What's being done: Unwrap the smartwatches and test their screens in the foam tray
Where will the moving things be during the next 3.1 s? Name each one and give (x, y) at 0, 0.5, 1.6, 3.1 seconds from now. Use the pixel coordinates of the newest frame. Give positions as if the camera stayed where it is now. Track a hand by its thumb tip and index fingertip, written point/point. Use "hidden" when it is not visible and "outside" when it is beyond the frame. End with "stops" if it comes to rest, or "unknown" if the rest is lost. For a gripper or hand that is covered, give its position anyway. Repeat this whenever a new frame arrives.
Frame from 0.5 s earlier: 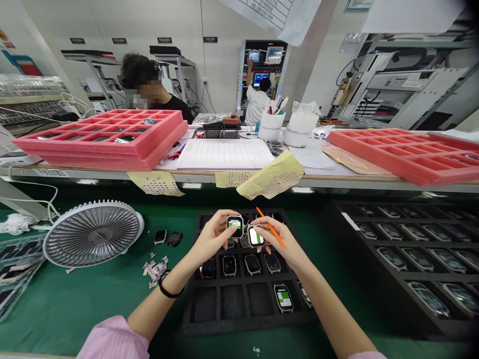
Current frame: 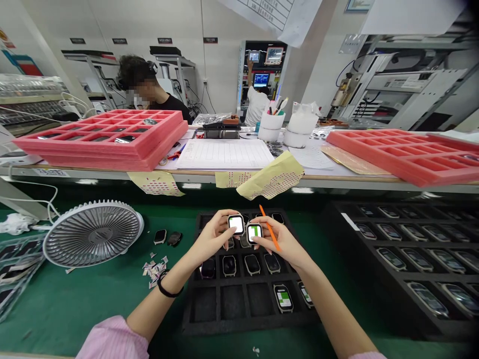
square smartwatch: (236, 224) (232, 234) (228, 232) (232, 223)
left hand: (241, 227)/(239, 216) (237, 221)/(236, 224) (236, 219)/(233, 223) (233, 219)/(236, 211)
right hand: (251, 238)/(250, 225) (253, 228)/(253, 229) stops

